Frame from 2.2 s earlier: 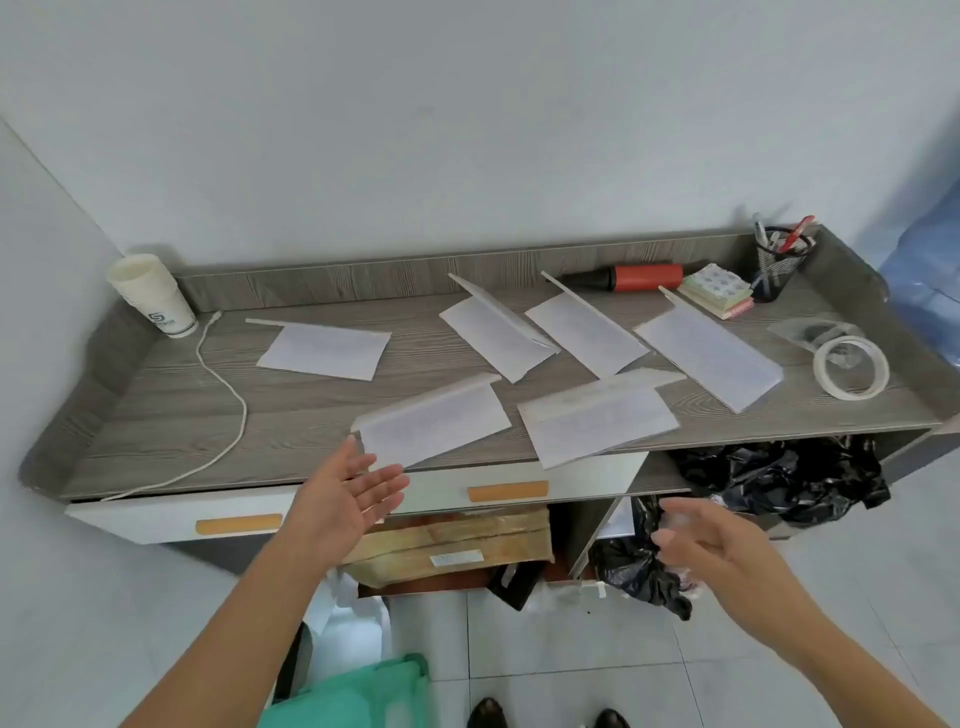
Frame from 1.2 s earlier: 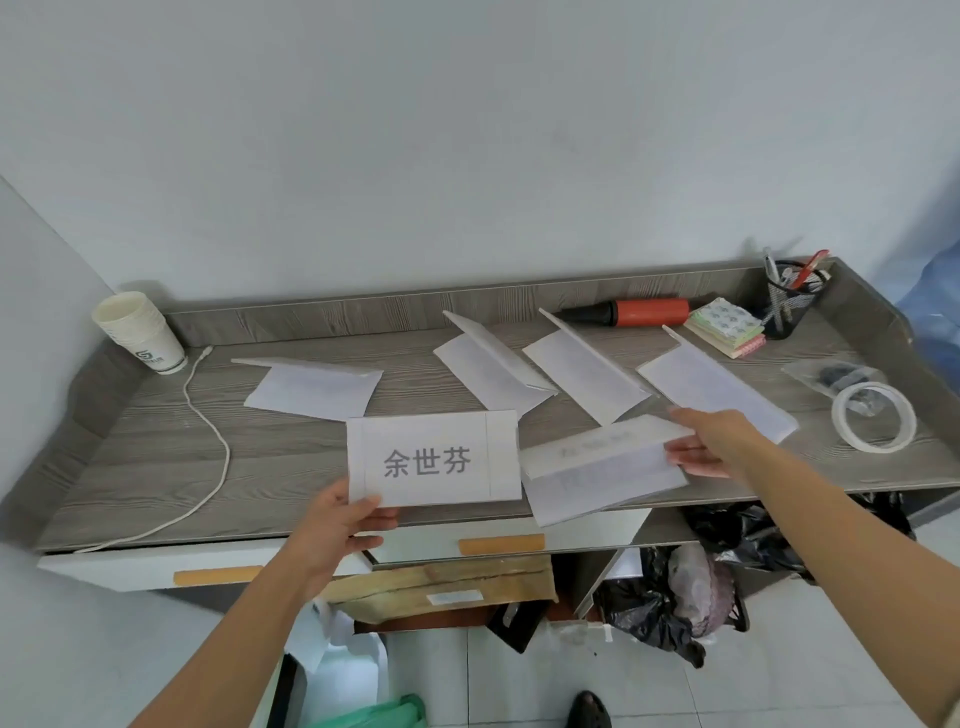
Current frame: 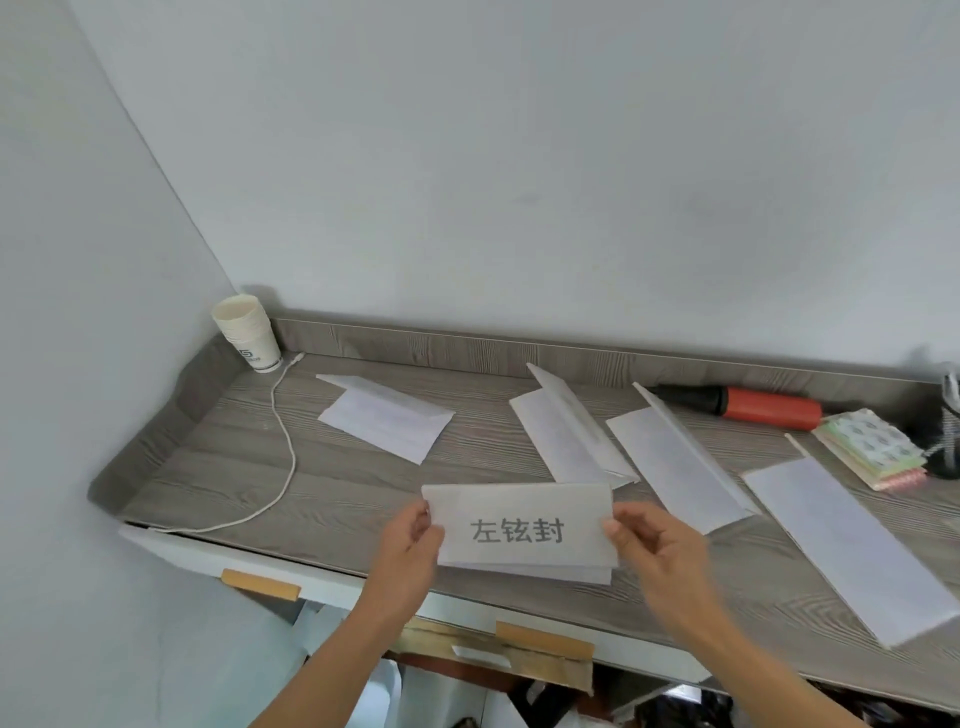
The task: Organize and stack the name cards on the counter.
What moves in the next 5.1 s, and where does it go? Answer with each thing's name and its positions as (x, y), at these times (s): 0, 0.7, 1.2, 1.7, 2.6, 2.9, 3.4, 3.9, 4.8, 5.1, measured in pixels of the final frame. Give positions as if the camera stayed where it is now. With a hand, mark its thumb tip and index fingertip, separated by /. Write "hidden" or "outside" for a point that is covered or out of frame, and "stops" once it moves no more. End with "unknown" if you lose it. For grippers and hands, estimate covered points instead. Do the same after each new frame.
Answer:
name card 张春源: (386, 416) (386, 416) (379, 362) (479, 425) (525, 532) (527, 528) (527, 529) hidden hidden hidden
name card 李国杰: (571, 432) (571, 432) (571, 432) (571, 432) (571, 432) (571, 432) (561, 392) (527, 511) (527, 528) (528, 528)
name card 李杰: (681, 461) (681, 461) (681, 461) (681, 461) (681, 461) (681, 461) (681, 461) (681, 461) (678, 462) (670, 419)
left hand: (440, 525)/(458, 509) (375, 398)/(377, 413) (373, 374)/(374, 361) (453, 457)/(463, 440) (440, 505)/(439, 491) (434, 501)/(444, 502) (433, 502)/(442, 506) (419, 460)/(433, 439) (437, 495)/(442, 479) (434, 489)/(434, 474)
right hand: (607, 528)/(598, 517) (593, 542)/(617, 506) (609, 513)/(635, 482) (569, 451)/(562, 457) (605, 544)/(620, 539) (649, 460)/(636, 486) (614, 406)/(621, 415) (610, 505)/(622, 536) (743, 504)/(723, 517) (739, 460)/(734, 460)

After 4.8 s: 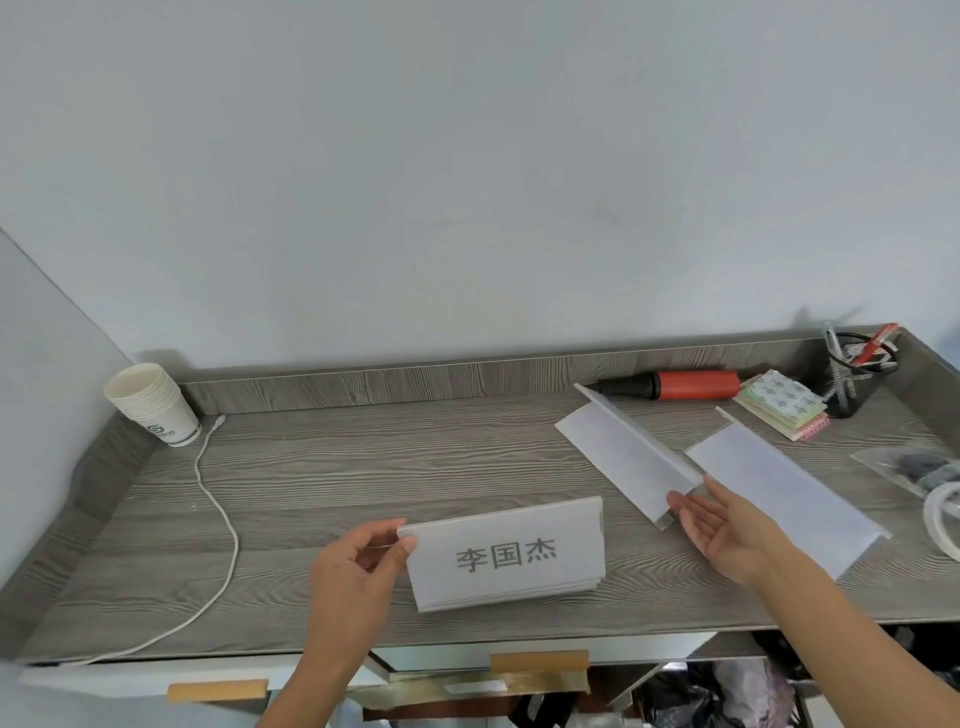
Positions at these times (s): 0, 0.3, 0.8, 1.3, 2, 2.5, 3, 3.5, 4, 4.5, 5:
name card 李杰: (631, 453) (618, 416) (488, 525) (506, 545) (511, 545) (518, 544) (518, 543) hidden hidden hidden hidden
name card 左亮平: (787, 488) (787, 488) (787, 488) (787, 488) (786, 475) (819, 478) (684, 391) (518, 507) (508, 537) (501, 535) (641, 703)
left hand: (408, 544)/(411, 526) (404, 539)/(401, 524) (398, 522)/(409, 514) (411, 549)/(410, 535) (420, 524)/(408, 515) (420, 518)/(412, 515) (415, 512)/(405, 504) (407, 514)/(415, 511) (416, 534)/(396, 528) (428, 498)/(426, 478) (572, 588)/(572, 566)
right hand: (695, 480)/(680, 496) (686, 443)/(682, 443) (601, 515)/(593, 511) (608, 520)/(601, 481) (792, 511)/(830, 493) (938, 483)/(884, 505) (755, 447)/(743, 433) (621, 526)/(603, 508) (591, 547)/(615, 485) (566, 482)/(577, 458) (775, 697)/(778, 667)

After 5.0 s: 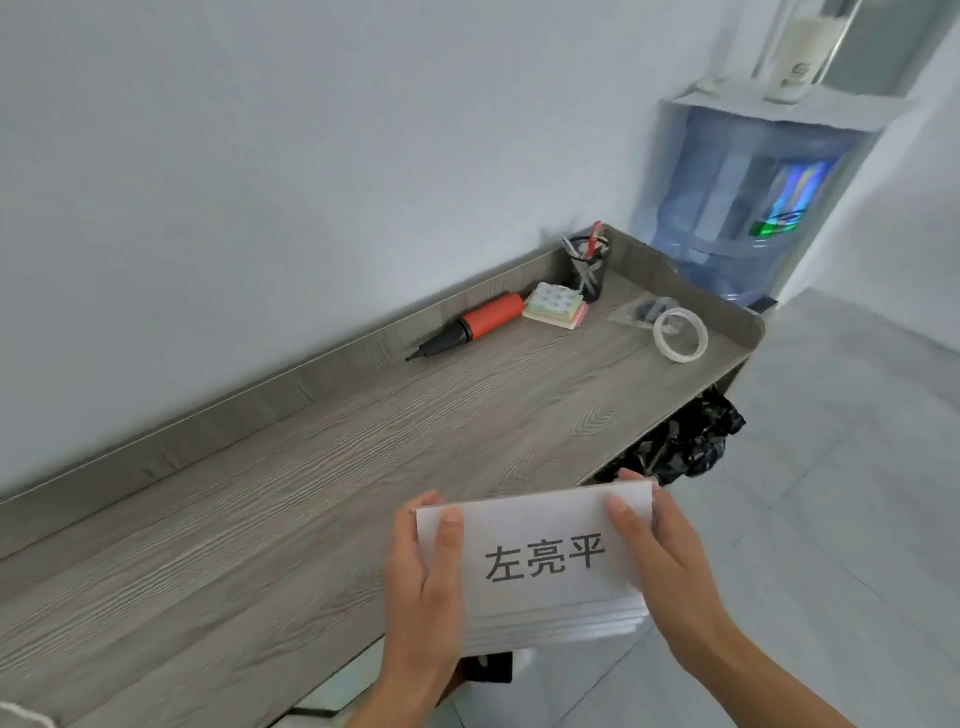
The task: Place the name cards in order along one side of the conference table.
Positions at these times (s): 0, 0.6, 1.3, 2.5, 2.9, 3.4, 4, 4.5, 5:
name card 左亮平: (540, 558) outside outside hidden hidden hidden hidden hidden hidden
left hand: (455, 505)/(450, 492) outside outside unknown
right hand: (614, 493)/(610, 475) outside unknown

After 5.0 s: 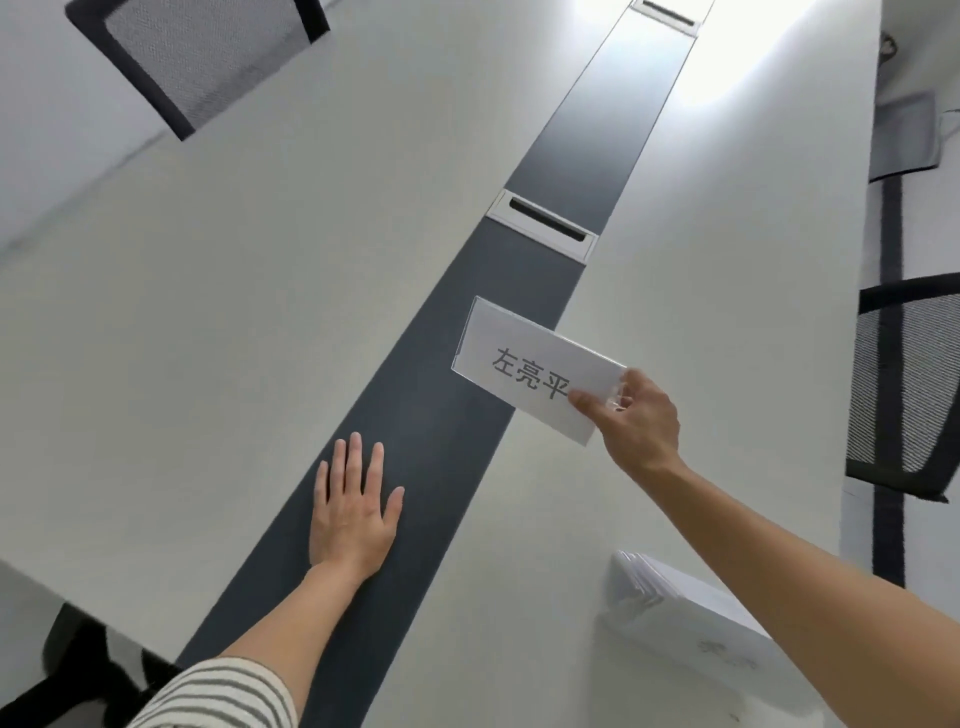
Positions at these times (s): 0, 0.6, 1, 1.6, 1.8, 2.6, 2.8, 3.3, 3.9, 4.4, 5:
name card 李国杰: hidden hidden hidden hidden hidden hidden hidden (723, 647) (833, 640) outside outside
name card 李杰: (713, 638) (713, 638) (713, 638) (713, 638) (691, 619) (720, 600) (679, 612) (523, 641) (514, 639) outside hidden
name card 左亮平: (535, 371) (488, 319) (491, 314) (495, 318) (495, 318) (495, 318) (495, 318) (495, 318) (495, 318) (495, 318) hidden
left hand: (394, 490)/(369, 454) (395, 497)/(370, 456) (396, 495)/(371, 455) (500, 504)/(489, 477) (655, 613)/(644, 543) (764, 639)/(751, 616) outside/(703, 656) outside/(536, 700) outside unknown
right hand: (571, 391)/(595, 385) (523, 340)/(546, 314) (527, 331)/(539, 306) (714, 524)/(716, 511) (779, 670)/(778, 601) outside/(934, 699) (920, 708)/(888, 706) (790, 720)/(797, 637) outside/(924, 662) outside outside

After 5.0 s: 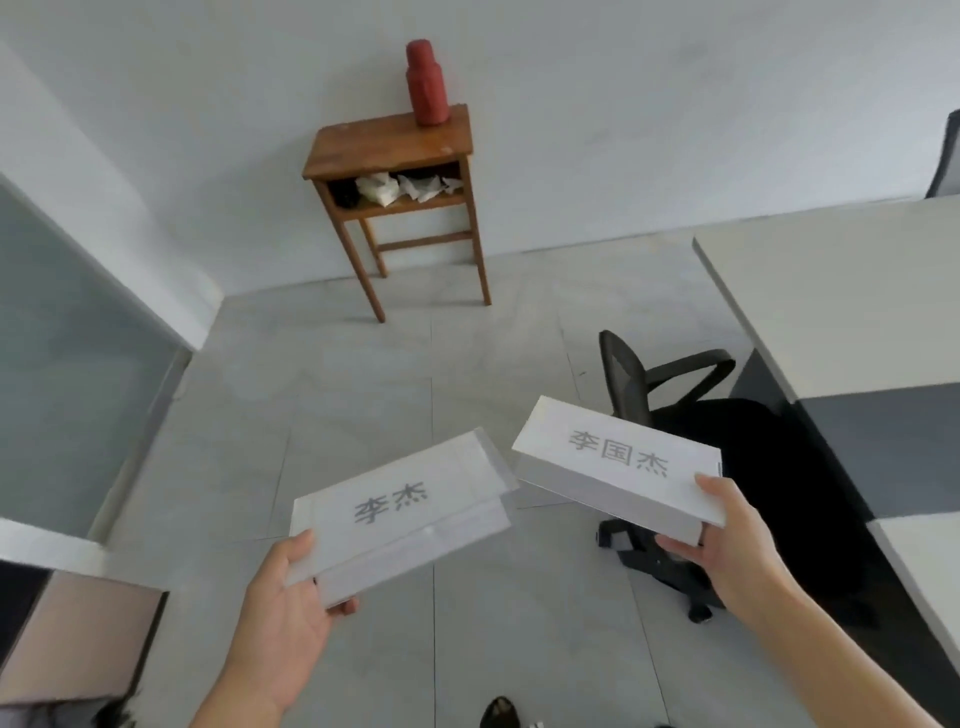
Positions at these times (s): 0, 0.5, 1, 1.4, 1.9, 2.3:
name card 李国杰: (618, 462) (556, 318) (533, 192) (571, 136) (666, 87) (743, 67)
name card 李杰: (399, 513) (388, 369) (416, 252) (476, 170) (573, 116) (656, 99)
left hand: (316, 534)/(352, 514) (333, 326)/(354, 328) (379, 190)/(392, 197) (443, 101)/(452, 106) (557, 46)/(563, 53) (647, 27)/(653, 36)
right hand: (698, 480)/(689, 476) (601, 316)/(601, 323) (568, 190)/(562, 189) (597, 137)/(590, 139) (688, 87)/(684, 92) (762, 66)/(758, 68)

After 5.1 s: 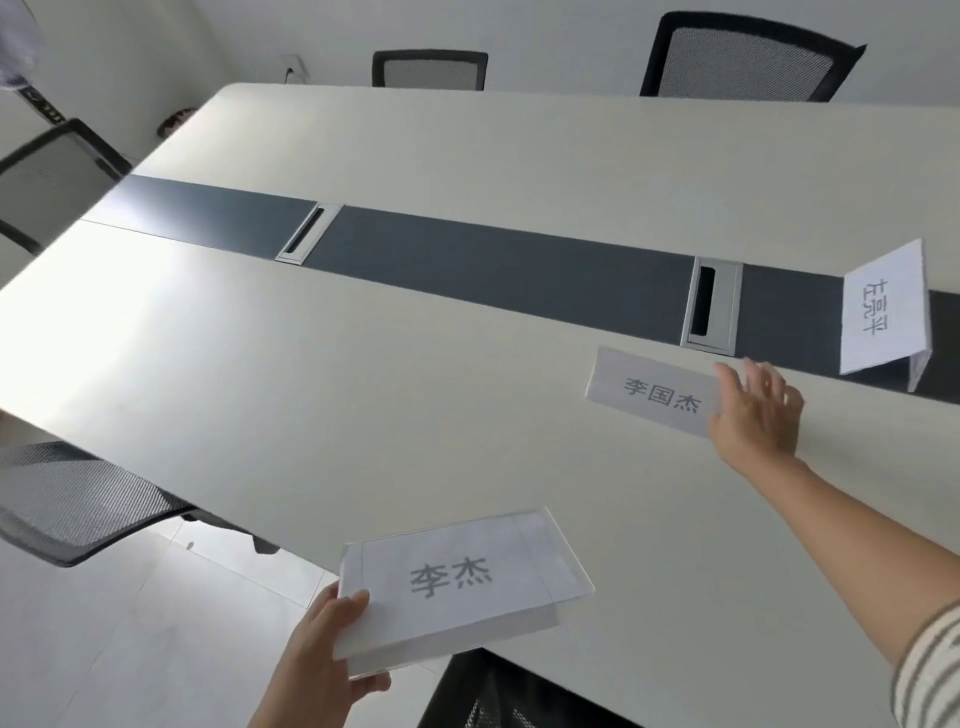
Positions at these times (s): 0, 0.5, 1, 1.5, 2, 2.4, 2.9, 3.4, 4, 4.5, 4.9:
name card 李国杰: (667, 395) (671, 357) (661, 361) (451, 517) hidden hidden hidden hidden hidden hidden hidden
name card 李杰: (458, 585) (463, 554) (424, 583) outside outside outside outside (39, 326) (219, 271) (221, 259) (219, 259)
left hand: (378, 612)/(396, 585) (391, 577)/(402, 552) (337, 622)/(366, 584) outside outside outside outside (29, 322)/(56, 327) (130, 357)/(128, 340) (126, 351)/(128, 341) (125, 351)/(128, 340)
right hand: (726, 415)/(725, 374) (685, 390)/(689, 325) (655, 383)/(655, 316) (177, 592)/(184, 621) outside outside outside (30, 326)/(57, 316) (220, 269)/(231, 254) (224, 277)/(229, 244) (223, 275)/(229, 241)

